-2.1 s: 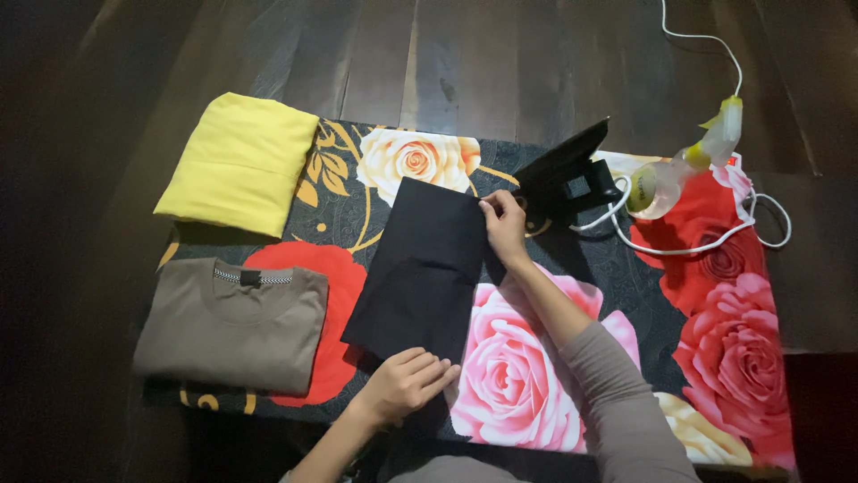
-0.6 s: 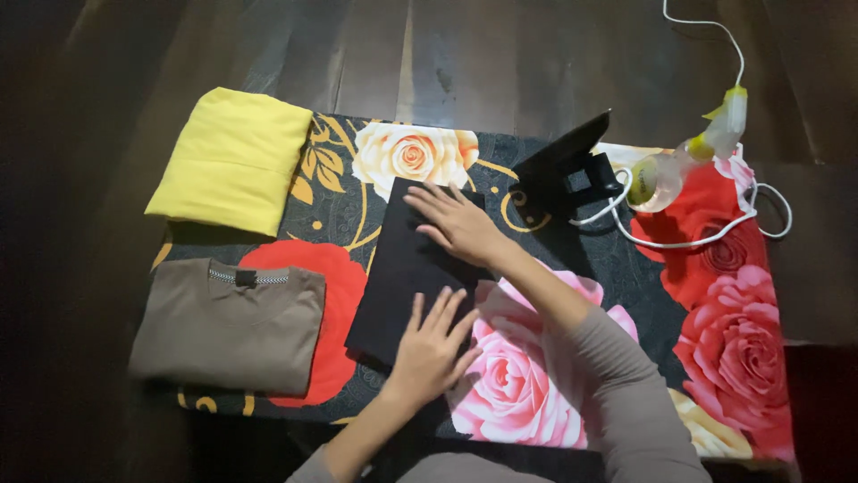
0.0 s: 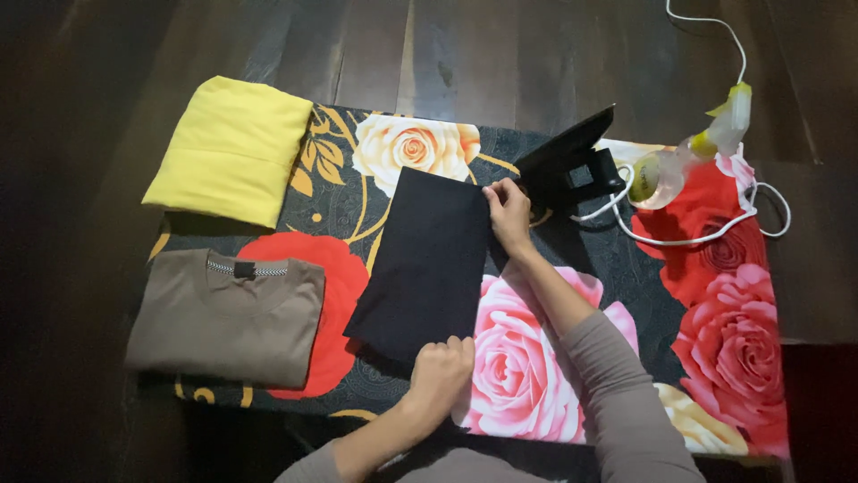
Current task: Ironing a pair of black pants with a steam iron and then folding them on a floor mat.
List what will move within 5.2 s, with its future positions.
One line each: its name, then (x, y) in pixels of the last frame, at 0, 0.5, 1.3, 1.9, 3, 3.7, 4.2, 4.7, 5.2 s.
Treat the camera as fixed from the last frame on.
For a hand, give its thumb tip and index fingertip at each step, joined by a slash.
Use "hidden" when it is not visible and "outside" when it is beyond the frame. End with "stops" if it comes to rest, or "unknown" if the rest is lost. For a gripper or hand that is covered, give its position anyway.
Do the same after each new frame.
folded black pants: (421, 270) (421, 271) (427, 279) (464, 305) (488, 258) (484, 267) stops
left hand: (458, 356)/(457, 359) (459, 305)/(445, 279) (396, 299)/(365, 282) (423, 312)/(400, 283) (416, 254)/(400, 228) (487, 258)/(490, 221) (463, 252)/(444, 217) (489, 261)/(490, 223) (436, 253)/(426, 220)
right hand: (486, 188)/(492, 192) (462, 212)/(470, 186) (446, 205)/(463, 192) (506, 256)/(493, 235) (570, 250)/(563, 248) (488, 253)/(502, 217) (531, 252)/(556, 222) (488, 269)/(492, 230) (538, 251)/(560, 223)

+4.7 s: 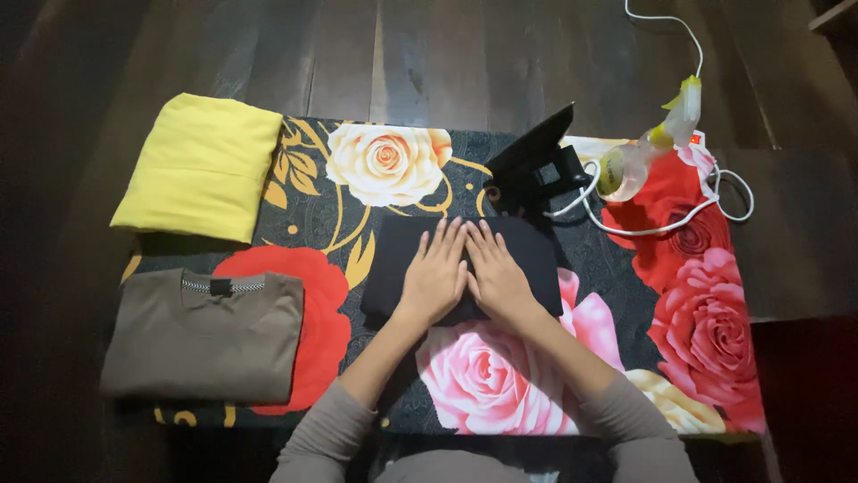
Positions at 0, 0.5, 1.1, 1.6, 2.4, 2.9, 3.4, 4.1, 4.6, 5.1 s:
folded black pants: (464, 270) (464, 270) (464, 270) (470, 272) (322, 279) (223, 311) (214, 313) stops
left hand: (466, 264)/(464, 226) (414, 258)/(402, 226) (346, 233)/(381, 212) (383, 265)/(368, 245) (235, 253)/(229, 253) (139, 284)/(123, 291) (176, 271)/(143, 260) (109, 340)/(72, 331) (97, 350)/(84, 335) (215, 290)/(182, 272)
right hand: (465, 272)/(467, 232) (514, 251)/(534, 222) (595, 230)/(533, 219) (569, 254)/(568, 248) (406, 264)/(400, 266) (299, 282)/(297, 281) (291, 292)/(306, 264) (292, 298)/(290, 285) (286, 300)/(303, 269) (263, 340)/(270, 283)

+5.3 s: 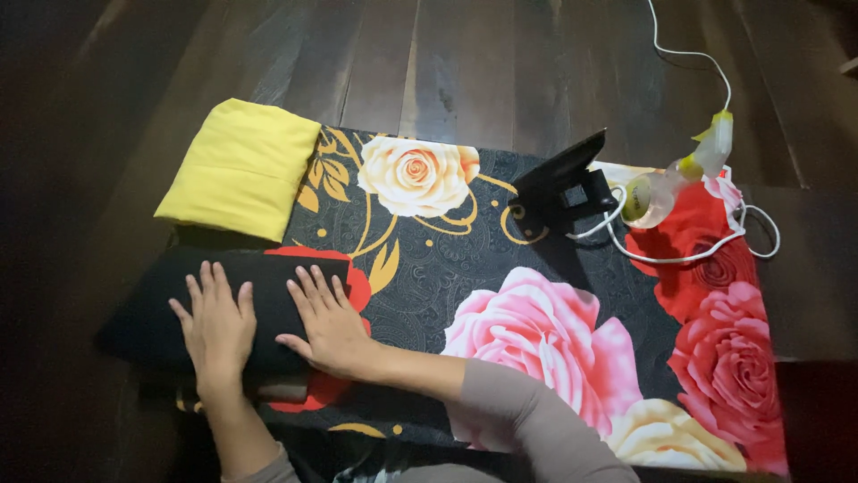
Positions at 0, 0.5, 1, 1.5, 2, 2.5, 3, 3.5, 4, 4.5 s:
yellow long-sleeved blouse: (243, 169) (243, 169) (245, 168) (275, 142) (442, 221) (459, 264) (458, 269) (475, 263) (525, 284) (523, 285)
left hand: (246, 287)/(213, 266) (267, 279)/(237, 253) (234, 191)/(176, 205) (266, 163)/(187, 165) (440, 260)/(369, 238) (448, 332)/(394, 301) (424, 287)/(392, 259) (488, 298)/(479, 256) (494, 321)/(498, 293) (463, 278)/(436, 268)
right hand: (279, 341)/(293, 282) (297, 331)/(301, 279) (428, 283)/(423, 248) (428, 294)/(424, 260) (507, 233)/(473, 231) (496, 263)/(488, 251) (496, 271)/(519, 239) (526, 272)/(513, 252) (619, 297)/(624, 280) (619, 295)/(630, 277)

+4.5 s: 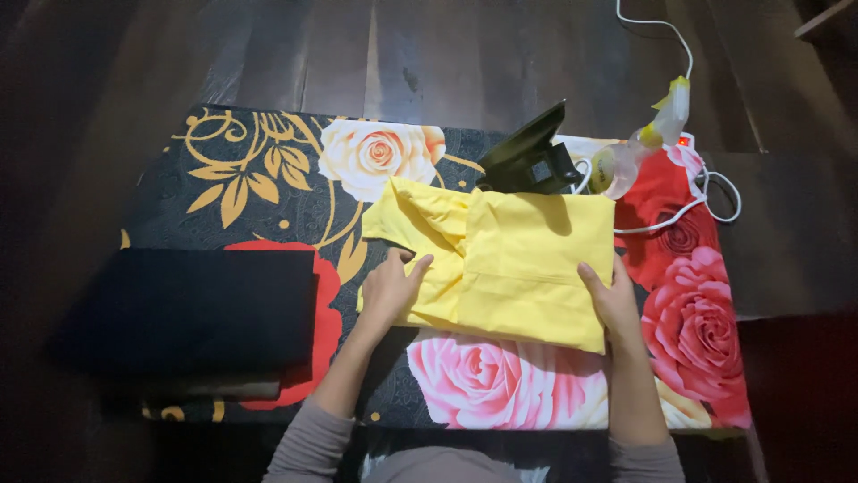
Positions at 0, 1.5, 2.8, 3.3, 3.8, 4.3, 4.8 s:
yellow long-sleeved blouse: (489, 264) (412, 266) (411, 265) (411, 266) (410, 267) (474, 268) (474, 270)
left hand: (429, 261)/(403, 252) (397, 258)/(384, 222) (414, 267)/(407, 256) (419, 265)/(409, 264) (440, 282)/(434, 257) (502, 327)/(515, 286) (397, 278)/(387, 239)
right hand: (582, 267)/(593, 250) (409, 342)/(426, 263) (402, 325)/(419, 265) (420, 295)/(425, 257) (433, 285)/(446, 238) (624, 264)/(632, 235) (625, 264)/(652, 237)

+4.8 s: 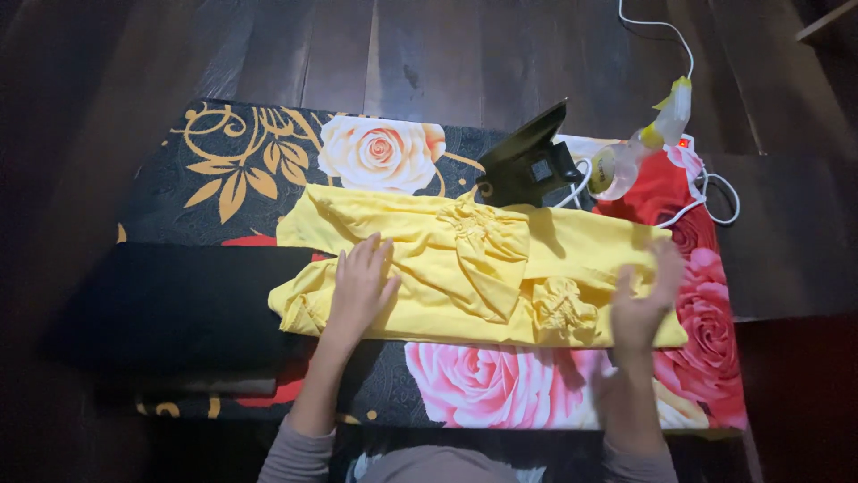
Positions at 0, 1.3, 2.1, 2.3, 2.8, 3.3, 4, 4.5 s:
yellow long-sleeved blouse: (476, 272) (474, 281) (472, 282) (473, 281) (456, 278) (452, 277) (448, 281) (447, 282)
left hand: (398, 279)/(388, 240) (411, 305)/(408, 291) (437, 268)/(437, 214) (440, 276)/(456, 246) (358, 206)/(349, 177) (504, 314)/(491, 293) (457, 286)/(453, 268) (451, 303)/(449, 284)
right hand: (627, 267)/(654, 241) (634, 271)/(661, 265) (608, 271)/(611, 272) (590, 273)/(600, 269) (615, 273)/(618, 273) (524, 303)/(515, 288) (480, 333)/(474, 331) (538, 198)/(555, 180)

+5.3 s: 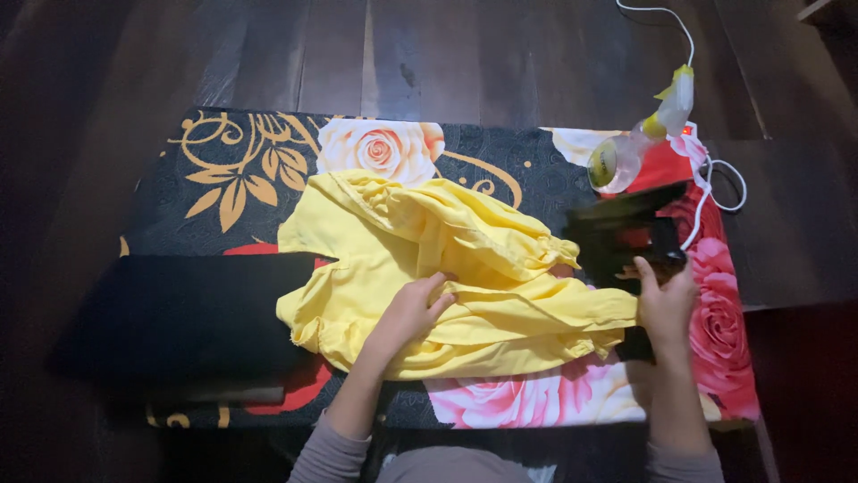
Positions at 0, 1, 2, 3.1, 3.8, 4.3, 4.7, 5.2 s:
yellow long-sleeved blouse: (449, 279) (449, 283) (460, 250) (482, 271) (499, 275) (495, 274) (493, 282) (495, 282)
black steam iron: (630, 232) (681, 217) stops
left hand: (454, 298)/(451, 279) (429, 274)/(436, 263) (549, 349)/(520, 294) (493, 267)/(472, 235) (509, 377)/(519, 365) (502, 280)/(484, 265) (527, 353)/(518, 348) (478, 251)/(460, 230)
right hand: (636, 261)/(656, 253) (670, 290)/(676, 290) (518, 332)/(512, 322) (537, 366)/(531, 354) (533, 356)/(527, 343) (531, 355)/(526, 342) stops

